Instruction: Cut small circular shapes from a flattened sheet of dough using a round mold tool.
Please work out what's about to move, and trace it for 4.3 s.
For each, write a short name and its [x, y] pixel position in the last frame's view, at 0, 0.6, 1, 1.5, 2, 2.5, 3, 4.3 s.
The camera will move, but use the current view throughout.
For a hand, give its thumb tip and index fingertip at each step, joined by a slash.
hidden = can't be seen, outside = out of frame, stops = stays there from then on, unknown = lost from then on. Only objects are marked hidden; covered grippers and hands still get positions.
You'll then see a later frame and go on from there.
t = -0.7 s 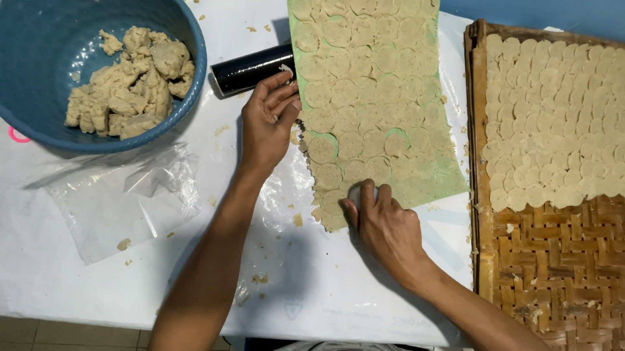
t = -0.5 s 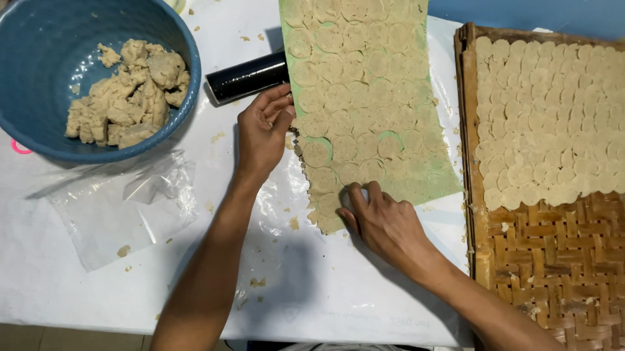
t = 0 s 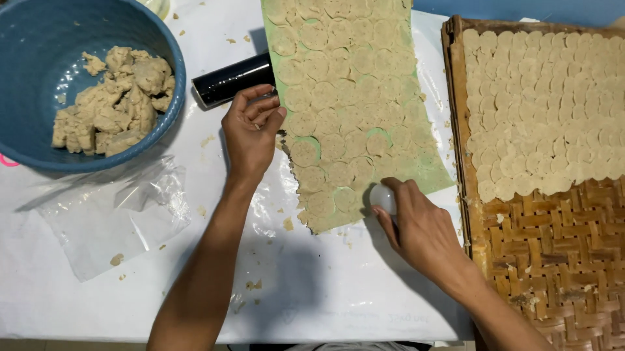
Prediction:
small white round mold: [383, 199] [367, 189] [392, 183] [390, 184] [401, 177] [402, 180] [408, 175] [420, 219]
left hand: [281, 111]/[267, 87] [278, 107]/[263, 85] [278, 109]/[263, 87] [277, 107]/[262, 86] [275, 104]/[259, 84] [270, 101]/[254, 84] [270, 98]/[254, 83] [277, 108]/[283, 100]
right hand: [378, 207]/[388, 182] [352, 197]/[367, 177] [388, 188]/[400, 169] [380, 193]/[396, 175] [399, 182]/[409, 165] [396, 184]/[406, 170] [406, 179]/[415, 166] [410, 230]/[415, 199]

